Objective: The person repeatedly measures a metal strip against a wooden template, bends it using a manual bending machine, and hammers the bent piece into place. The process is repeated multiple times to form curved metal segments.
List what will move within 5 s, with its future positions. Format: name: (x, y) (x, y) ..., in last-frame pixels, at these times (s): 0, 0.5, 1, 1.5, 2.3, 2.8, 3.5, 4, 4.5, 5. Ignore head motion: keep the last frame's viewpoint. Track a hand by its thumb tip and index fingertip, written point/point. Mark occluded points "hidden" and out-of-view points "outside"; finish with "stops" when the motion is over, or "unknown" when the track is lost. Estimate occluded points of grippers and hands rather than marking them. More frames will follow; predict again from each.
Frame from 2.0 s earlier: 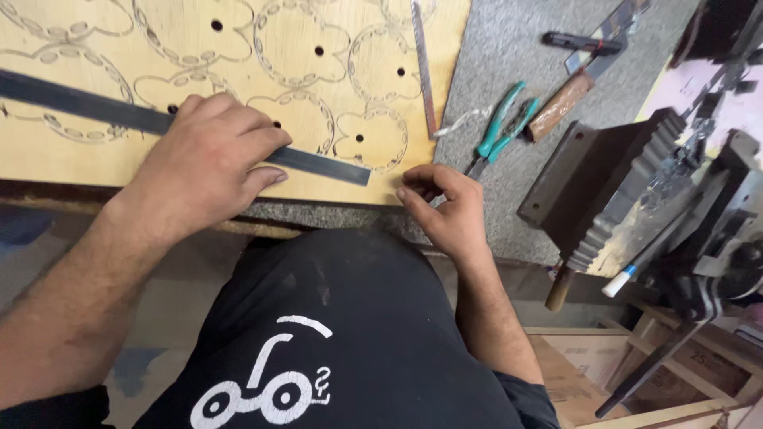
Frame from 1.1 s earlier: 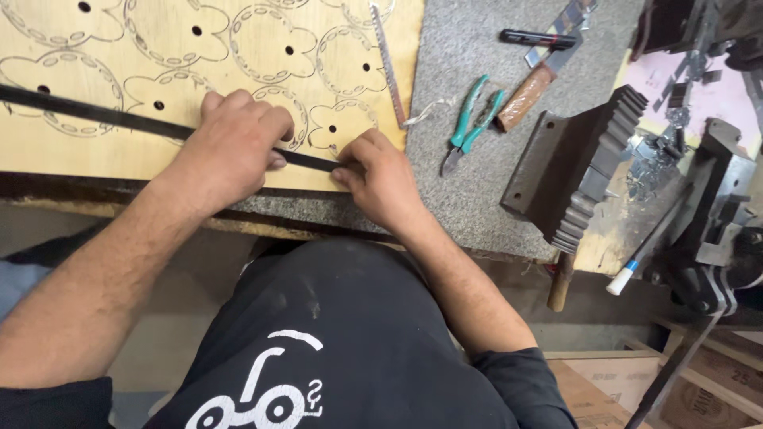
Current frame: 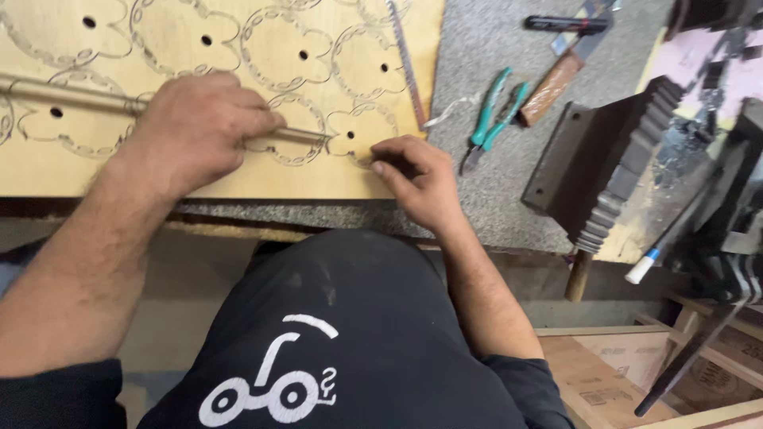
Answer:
long thin metal strip: (119, 104) (121, 84) (181, 158) (318, 240) (666, 225) (651, 228) (633, 233) (656, 221) (679, 217) (700, 210)
bending machine lever handle: (682, 361) (682, 361) (682, 361) (682, 361) (615, 417) outside (583, 424) (583, 421) (578, 427) outside
left hand: (246, 137)/(277, 123) (264, 125)/(299, 119) (340, 210)/(378, 197) (456, 289)/(480, 282) (706, 277)/(705, 274) unknown
right hand: (376, 166)/(377, 151) (376, 164)/(378, 150) (394, 210)/(403, 204) (484, 291)/(491, 284) (594, 413)/(607, 421) outside outside stops

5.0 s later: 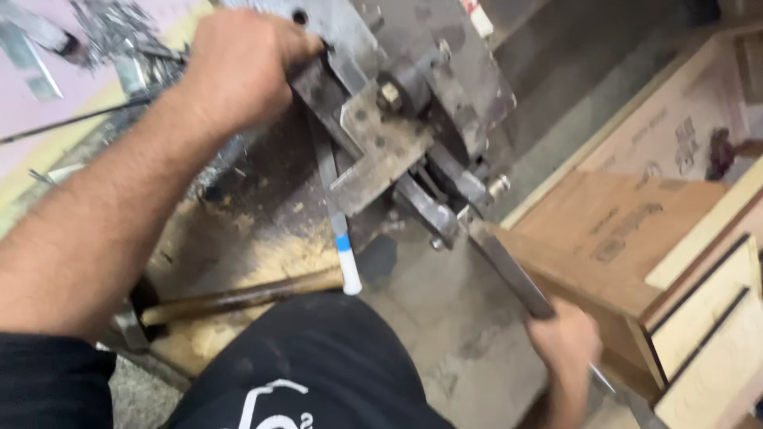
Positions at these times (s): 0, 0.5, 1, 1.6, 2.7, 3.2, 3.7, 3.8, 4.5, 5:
long thin metal strip: (113, 110) (110, 83) (116, 85) (108, 102) (112, 206) (185, 136) outside outside outside outside
bending machine lever handle: (527, 292) (536, 309) (539, 318) (516, 290) (513, 280) (512, 253) (427, 205) stops
left hand: (284, 79)/(318, 54) (278, 88)/(325, 58) (276, 89)/(323, 65) (300, 79)/(325, 56) (301, 62)/(301, 53) (376, 12)/(372, 12) outside outside outside outside
right hand: (528, 312)/(540, 308) (529, 319)/(543, 319) (529, 323)/(537, 318) (526, 319)/(530, 308) (516, 308)/(524, 303) (509, 280)/(529, 267) (165, 411)/(132, 412) outside outside outside

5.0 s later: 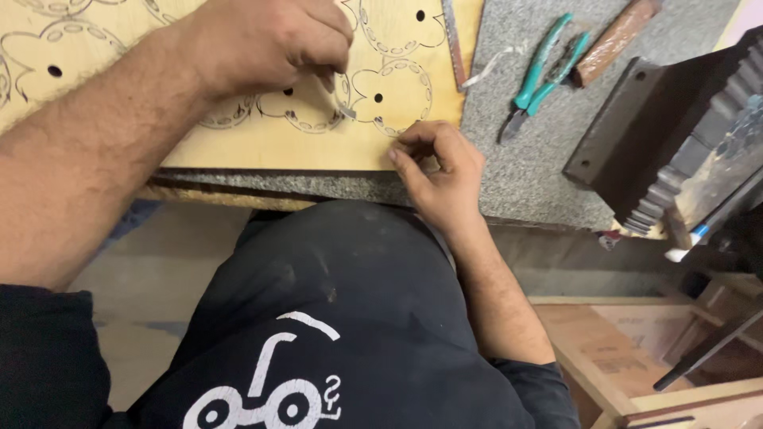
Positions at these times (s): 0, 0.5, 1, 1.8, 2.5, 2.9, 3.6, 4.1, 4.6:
long thin metal strip: (328, 86) (347, 106) (344, 19) outside (646, 113) (728, 158) hidden hidden hidden
bending machine lever handle: (709, 348) (709, 348) (709, 348) (709, 348) (709, 348) (680, 388) (615, 405) (602, 396) (592, 393)
left hand: (328, 75)/(329, 65) (331, 85)/(338, 77) (329, 85)/(340, 82) (419, 144)/(439, 140) (625, 237)/(630, 254) (713, 224)/(710, 238) unknown
right hand: (394, 150)/(409, 142) (392, 145)/(403, 141) (388, 150)/(401, 140) (440, 190)/(448, 182) (635, 285)/(684, 284) (657, 354)/(688, 363) (601, 410)/(603, 421) (590, 404)/(587, 407) (583, 406)/(580, 408)

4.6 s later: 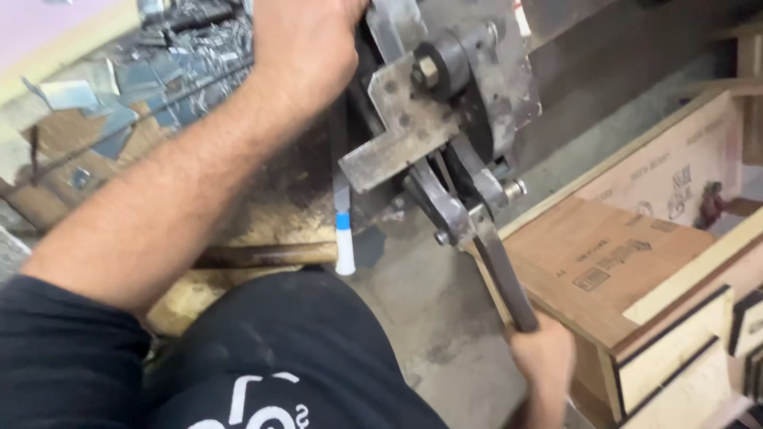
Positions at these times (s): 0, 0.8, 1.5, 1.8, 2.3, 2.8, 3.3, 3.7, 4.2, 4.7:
long thin metal strip: hidden (145, 140) (180, 156) outside outside outside outside outside outside outside
bending machine lever handle: (515, 304) (515, 314) (532, 144) stops
right hand: (512, 327)/(522, 324) (505, 330)/(516, 330) (511, 280)/(553, 246) (338, 374)/(328, 355) outside outside outside outside outside outside

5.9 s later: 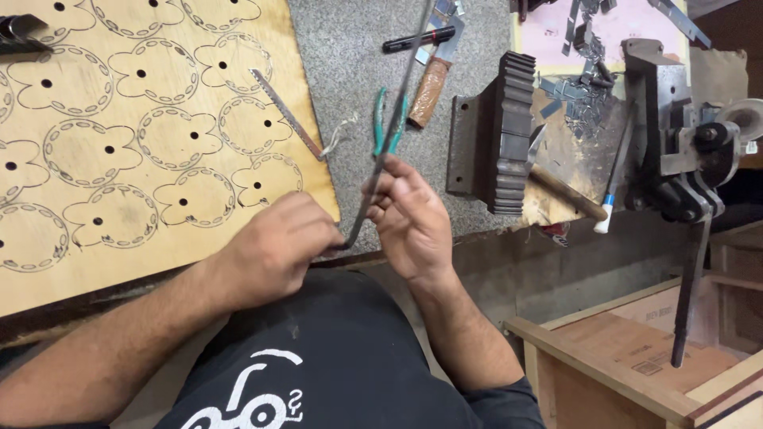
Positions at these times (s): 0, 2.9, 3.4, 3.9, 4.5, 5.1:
long thin metal strip: (397, 113) hidden hidden (727, 163) (706, 237) (248, 121)
bending machine lever handle: (690, 292) (642, 388) (637, 387) (649, 363) (675, 274) (675, 274)
right hand: (404, 186)/(384, 164) (655, 410)/(658, 414) (646, 408)/(647, 414) (661, 370)/(671, 370) (677, 205)/(746, 193) (254, 115)/(236, 114)

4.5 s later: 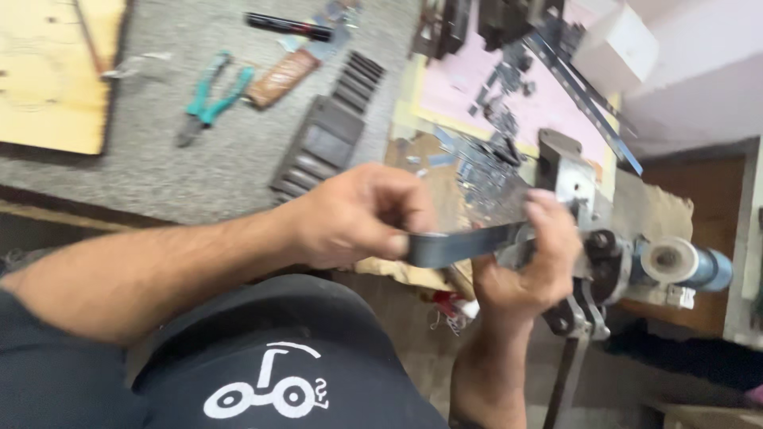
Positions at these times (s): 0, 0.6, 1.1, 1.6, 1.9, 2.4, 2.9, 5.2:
long thin metal strip: (483, 241) (118, 44) (74, 4) (65, 5) (72, 12) (76, 4) outside hidden
bending machine lever handle: (563, 387) (563, 387) (563, 387) (563, 387) (563, 387) (563, 387) (563, 387) outside
left hand: (405, 256)/(411, 238) (17, 114)/outside (26, 81)/outside (31, 76)/outside (36, 79)/outside (28, 71)/outside outside unknown
right hand: (480, 215)/(529, 208) (128, 41)/(106, 32) (108, 16)/(83, 14) (97, 4)/(70, 5) (102, 7)/(80, 11) (110, 11)/(87, 8) outside outside

